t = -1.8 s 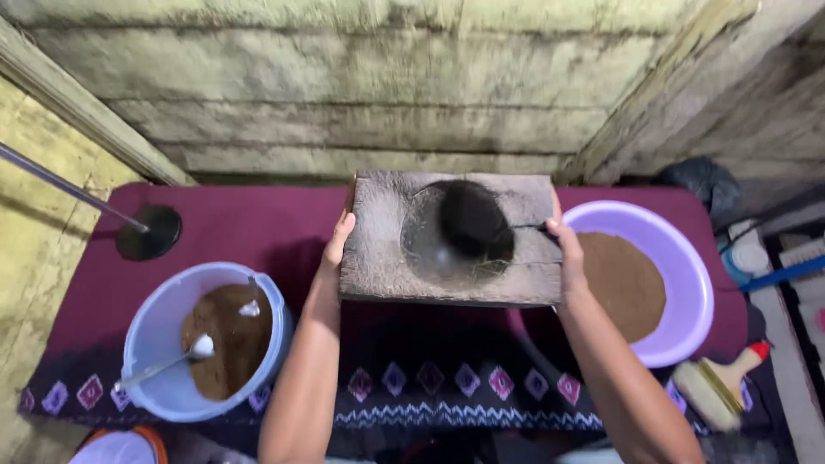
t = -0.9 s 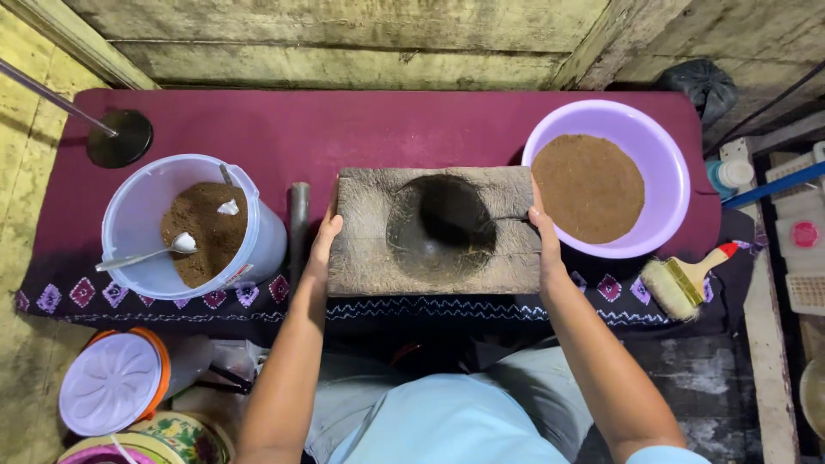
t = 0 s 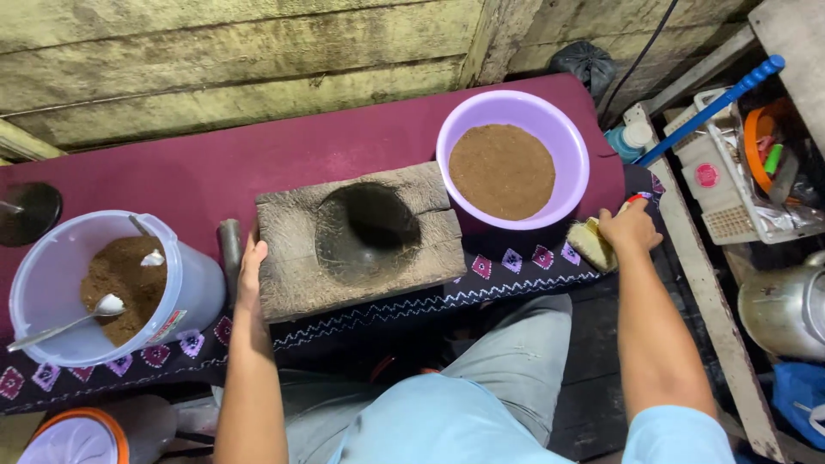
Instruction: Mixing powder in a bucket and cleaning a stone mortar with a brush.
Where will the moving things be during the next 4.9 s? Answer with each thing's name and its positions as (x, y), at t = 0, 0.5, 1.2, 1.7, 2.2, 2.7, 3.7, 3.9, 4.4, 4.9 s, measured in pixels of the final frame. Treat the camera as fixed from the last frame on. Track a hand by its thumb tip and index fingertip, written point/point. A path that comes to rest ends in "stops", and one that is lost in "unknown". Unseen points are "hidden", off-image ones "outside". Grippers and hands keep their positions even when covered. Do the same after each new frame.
paintbrush with red-tipped handle: (611, 231) (666, 211) (338, 251) (338, 240) (339, 236) (341, 232) (352, 232) (356, 224) (342, 246) (341, 240)
left hand: (266, 243)/(259, 213) (261, 239)/(251, 214) (275, 213)/(258, 178) (273, 214)/(257, 179) (273, 214)/(257, 179) (271, 216)/(256, 181) (272, 215)/(257, 181) (274, 216)/(260, 182) (275, 214)/(259, 180) (277, 215)/(265, 189)
right hand: (603, 210)/(634, 206) (689, 200)/(684, 192) (361, 263)/(350, 253) (354, 251)/(364, 239) (350, 246)/(359, 234) (355, 241)/(354, 231) (352, 235)/(361, 224) (351, 227)/(364, 228) (345, 255)/(361, 240) (346, 240)/(358, 236)

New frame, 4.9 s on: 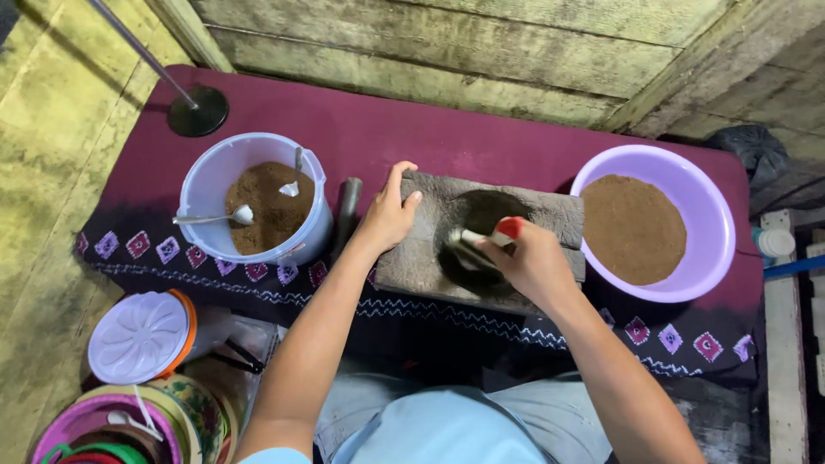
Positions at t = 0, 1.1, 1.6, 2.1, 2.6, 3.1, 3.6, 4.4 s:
rectangular stone mortar: (481, 241) (480, 259) (479, 257) (480, 252) (479, 240) (477, 242) (478, 242) (484, 245)
paintbrush with red-tipped handle: (486, 244) (495, 241) (492, 247) (509, 246) (451, 269) (475, 233) (488, 236) (454, 199)
left hand: (418, 195)/(417, 168) (413, 211)/(411, 182) (414, 208)/(412, 180) (413, 206)/(412, 178) (418, 195)/(416, 170) (416, 196)/(413, 170) (415, 195)/(415, 169) (375, 194)/(393, 188)
right hand: (483, 243)/(495, 244) (507, 250)/(496, 240) (499, 256)/(493, 249) (515, 267)/(507, 252) (458, 266)/(466, 260) (465, 229)/(480, 228) (492, 226)/(490, 227) (453, 199)/(458, 194)

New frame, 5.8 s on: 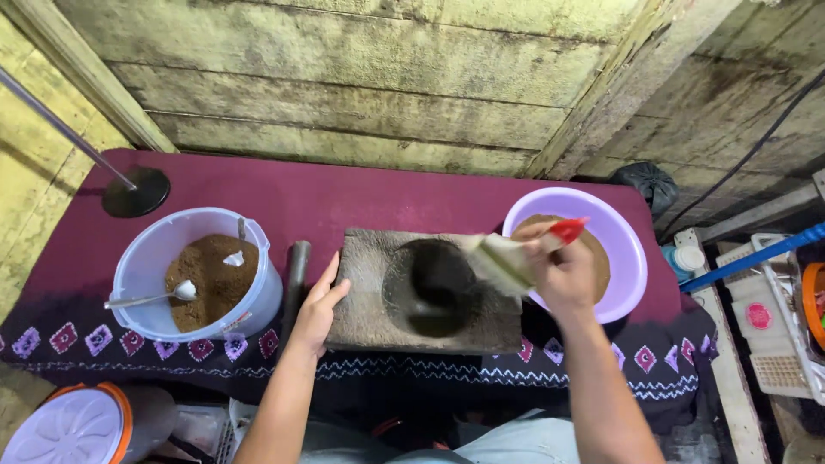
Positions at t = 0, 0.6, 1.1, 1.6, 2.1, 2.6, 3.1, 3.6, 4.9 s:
paintbrush with red-tipped handle: (523, 254) (439, 210) (429, 182) (401, 184) (401, 156) (389, 133) (355, 160) (304, 205) (493, 163)
left hand: (346, 281)/(337, 252) (346, 286)/(339, 258) (346, 283)/(339, 255) (346, 284)/(339, 254) (346, 285)/(338, 258) (344, 286)/(336, 257) (240, 351)/(254, 338) (130, 214)/(129, 201) (174, 246)/(175, 217)
right hand: (527, 238)/(523, 234) (437, 201)/(445, 207) (435, 164)/(431, 170) (407, 167)/(412, 171) (400, 144)/(416, 152) (378, 131)/(407, 138) (358, 147)/(365, 154) (296, 190)/(309, 192) (500, 152)/(504, 159)

